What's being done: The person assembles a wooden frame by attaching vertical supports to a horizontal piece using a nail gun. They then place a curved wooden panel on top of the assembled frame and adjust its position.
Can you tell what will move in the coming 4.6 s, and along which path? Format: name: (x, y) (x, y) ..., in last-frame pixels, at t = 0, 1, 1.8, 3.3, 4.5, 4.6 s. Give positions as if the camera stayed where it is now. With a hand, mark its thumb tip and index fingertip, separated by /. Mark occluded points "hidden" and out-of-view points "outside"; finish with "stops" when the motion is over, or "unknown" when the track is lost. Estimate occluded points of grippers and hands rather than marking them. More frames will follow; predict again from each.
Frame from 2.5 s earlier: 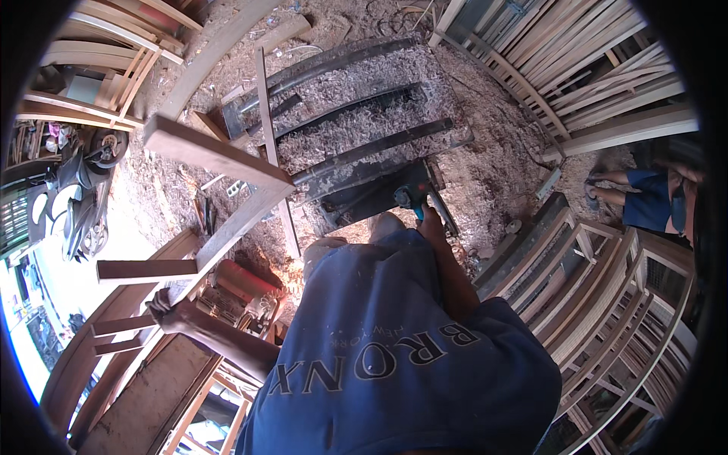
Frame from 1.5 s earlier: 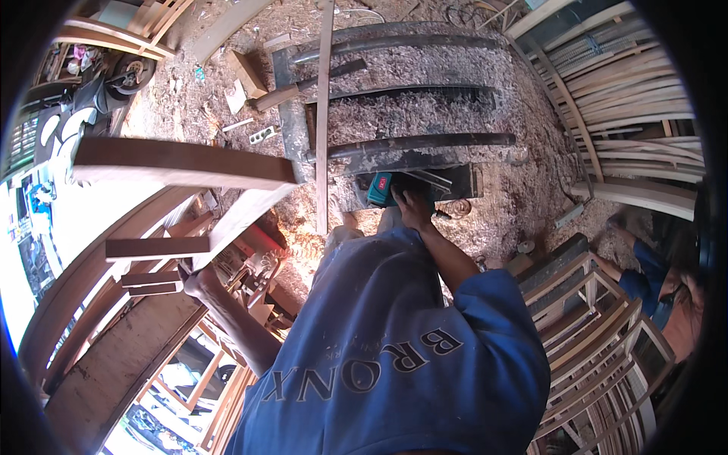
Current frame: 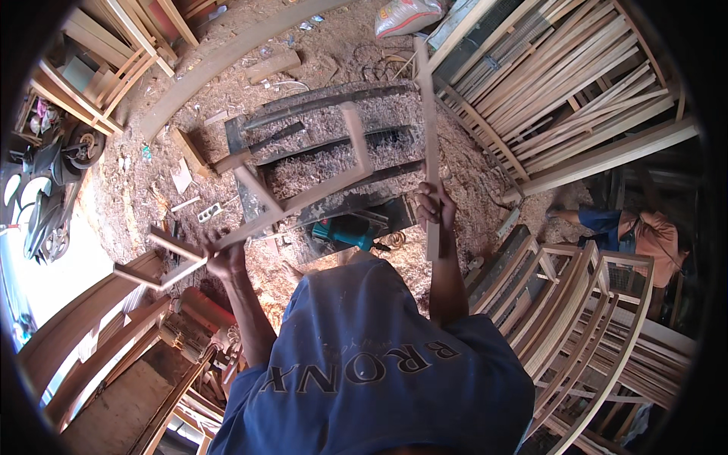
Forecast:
wooden frame with short supports: (279, 212) (329, 170) (328, 175) (302, 167) stops
curved wooden strip: (431, 142) (494, 144) (321, 132) (343, 143) (367, 135) (368, 135)
left hand: (202, 242)/(202, 232) (309, 161)/(301, 156) (314, 164)/(315, 159) (398, 144)/(402, 120) (437, 137)/(431, 123) (439, 137)/(433, 123)
right hand: (440, 181)/(421, 167) (455, 192)/(456, 194) (443, 136)/(444, 118) (417, 135)/(424, 112) (446, 134)/(449, 127) (447, 135)/(449, 127)

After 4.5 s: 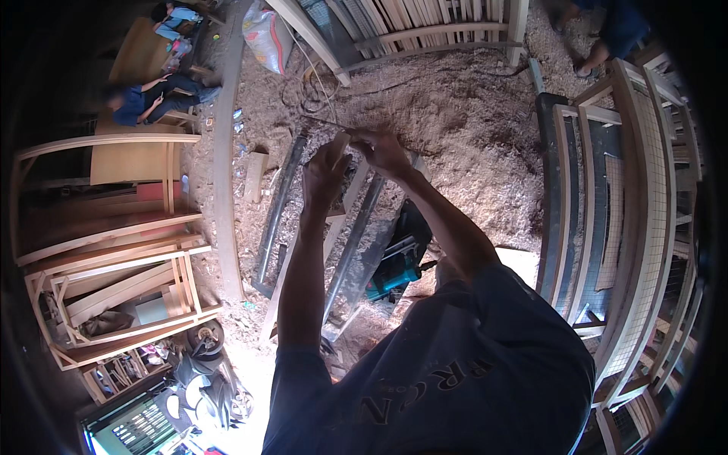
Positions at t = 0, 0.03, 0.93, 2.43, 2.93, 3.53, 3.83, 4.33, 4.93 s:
wooden frame with short supports: (336, 227) (336, 227) (336, 227) (336, 227) (336, 227) (331, 240) (335, 235) (338, 231) (343, 246)
curved wooden strip: (305, 227) (305, 227) (306, 212) (317, 202) (316, 203) (301, 212) (298, 221) (296, 223) (303, 229)
teal pneumatic nail gun: (395, 271) (395, 271) (395, 271) (395, 271) (395, 271) (395, 271) (395, 271) (392, 273) (434, 240)
left hand: (347, 160)/(332, 151) (349, 155)/(334, 147) (354, 140)/(342, 144) (349, 143)/(340, 143) (349, 142)/(342, 144) (348, 139)/(340, 139) (350, 138)/(342, 137) (350, 138)/(341, 137) (353, 136)/(353, 133)
right hand: (353, 143)/(347, 132) (354, 143)/(347, 133) (359, 143)/(347, 131) (349, 150)/(347, 136) (351, 148)/(349, 135) (403, 260)/(397, 253) (391, 273)/(389, 266) (388, 278)/(386, 272) (439, 254)/(447, 245)

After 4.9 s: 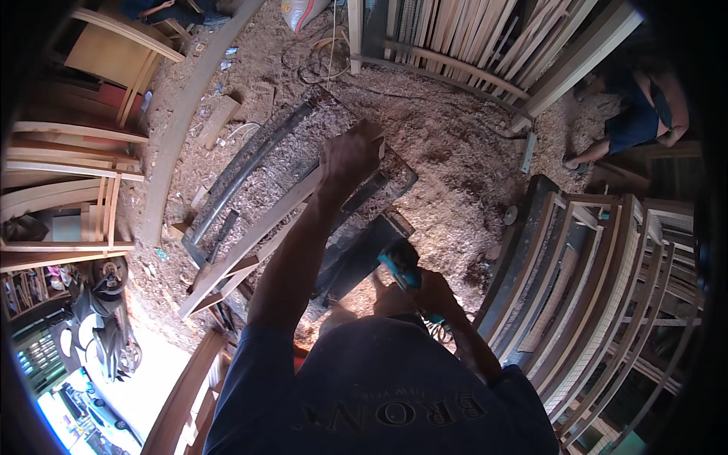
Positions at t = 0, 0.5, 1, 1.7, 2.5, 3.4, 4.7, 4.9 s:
wooden frame with short supports: (284, 233) (273, 239) (270, 242) (270, 244) (263, 260) (233, 299) (200, 339) (197, 341)
curved wooden strip: (276, 213) (268, 221) (268, 226) (262, 226) (249, 221) (221, 243) (202, 286) (200, 288)
teal pneumatic nail gun: (405, 271) (434, 112) (419, 113) (458, 137) (428, 280) (400, 331) (164, 329) (165, 325)
left hand: (376, 138)/(375, 134) (379, 135)/(373, 131) (376, 137)/(377, 133) (385, 137)/(389, 126) (214, 270)/(198, 260) (195, 287)/(185, 279) (201, 293)/(190, 287) (200, 293)/(190, 289)
right hand: (405, 285)/(412, 278) (436, 129)/(446, 130) (422, 127)/(436, 129) (450, 143)/(457, 141) (420, 282)/(431, 280) (391, 332)/(404, 326) (168, 334)/(170, 325) (168, 330)/(172, 322)

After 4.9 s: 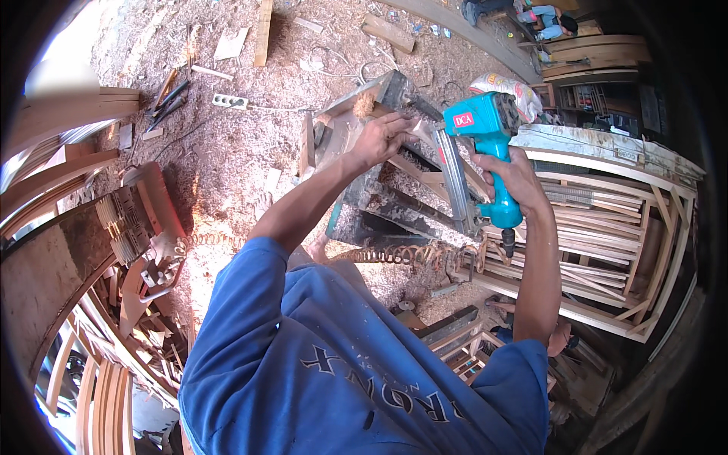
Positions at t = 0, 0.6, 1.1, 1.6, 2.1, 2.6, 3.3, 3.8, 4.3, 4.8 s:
wooden frame with short supports: (430, 180) (429, 180) (428, 179) (427, 180) (454, 194) (454, 195) (447, 192) (442, 185) (436, 198) hidden
curved wooden strip: (448, 157) (447, 157) (447, 157) (447, 158) (468, 184) (473, 177) (461, 181) (457, 177) (444, 180) (442, 184)
teal pneumatic nail gun: (482, 156) (480, 156) (478, 153) (479, 156) (462, 275) (414, 307) (412, 313) (430, 294) (479, 202) (464, 195)
left hand: (412, 138)/(414, 123) (412, 140)/(415, 124) (414, 141)/(416, 125) (413, 142)/(413, 126) (415, 154)/(408, 133) (405, 139)/(399, 123) (403, 145)/(408, 142) (408, 153)/(409, 148) (405, 160)/(402, 156) (405, 162)/(404, 156)
right hand: (474, 158)/(481, 164) (471, 158)/(482, 166) (471, 156)/(480, 163) (472, 158)/(481, 167) (452, 277)/(455, 279) (409, 306)/(411, 310) (403, 313)/(406, 314) (417, 299)/(421, 303) (465, 214)/(470, 212) (453, 207)/(455, 201)

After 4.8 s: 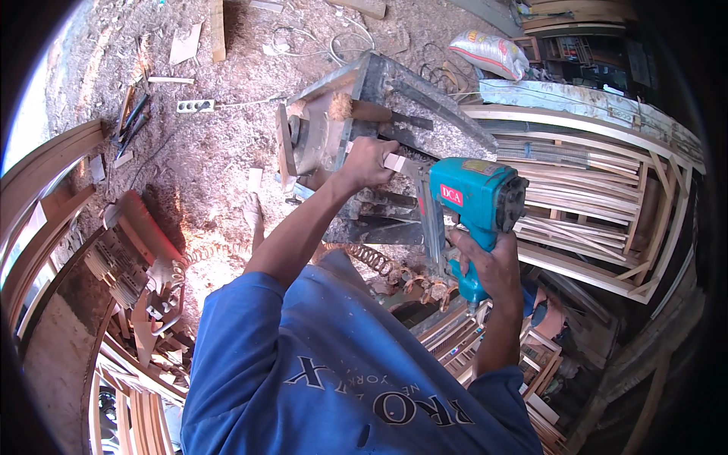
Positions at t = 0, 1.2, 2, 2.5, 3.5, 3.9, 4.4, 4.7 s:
wooden frame with short supports: hidden (459, 193) (429, 166) (446, 189) (453, 208) stops
curved wooden strip: (438, 185) (480, 168) (463, 124) (474, 156) (470, 189) stops
teal pneumatic nail gun: (466, 218) (465, 299) (455, 279) (465, 278) (485, 267) (481, 267) (475, 270) (471, 271)
left hand: (395, 165)/(393, 158) (398, 124)/(404, 107) (384, 67)/(384, 59) (447, 159)/(443, 139) (453, 184)/(446, 174) (451, 172)/(443, 164) (449, 180)/(448, 160) (453, 179)/(448, 163)
right hand: (455, 236)/(456, 223) (460, 296)/(460, 299) (450, 280)/(450, 281) (460, 281)/(459, 280) (481, 277)/(480, 265) (477, 277)/(477, 264) (472, 279)/(472, 266) (468, 279)/(468, 267)

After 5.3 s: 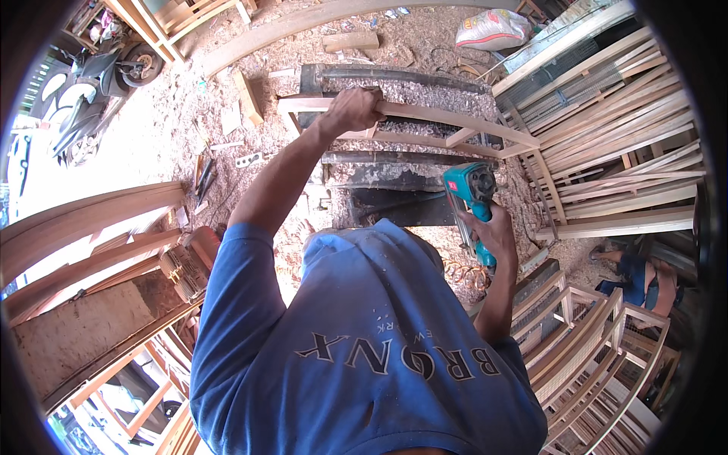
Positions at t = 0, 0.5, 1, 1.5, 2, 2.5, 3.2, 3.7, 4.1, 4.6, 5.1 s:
curved wooden strip: (413, 110) (412, 110) (407, 110) (407, 110) (409, 110) (416, 102) (412, 78) (407, 86) (411, 89) (418, 97) (414, 109)
teal pneumatic nail gun: (471, 208) (470, 210) (462, 131) (422, 104) (429, 105) (504, 231) (488, 267) (494, 263) (487, 260) (498, 246) (528, 133)
left hand: (385, 115)/(378, 99) (378, 113)/(383, 90) (361, 114)/(360, 106) (362, 112)/(359, 109) (357, 111)/(358, 110) (446, 121)/(448, 99) (455, 103)/(452, 91) (458, 105)/(454, 90) (457, 107)/(452, 96) (464, 117)/(461, 105) (465, 126)/(460, 114)
right hand: (461, 215)/(471, 209) (461, 218)/(471, 210) (456, 144)/(460, 144) (415, 110)/(424, 114) (426, 113)/(435, 118) (493, 232)/(496, 236) (480, 265)/(482, 269) (486, 262)/(488, 263) (479, 261)/(482, 262) (491, 246)/(495, 250) (522, 133)/(524, 148)

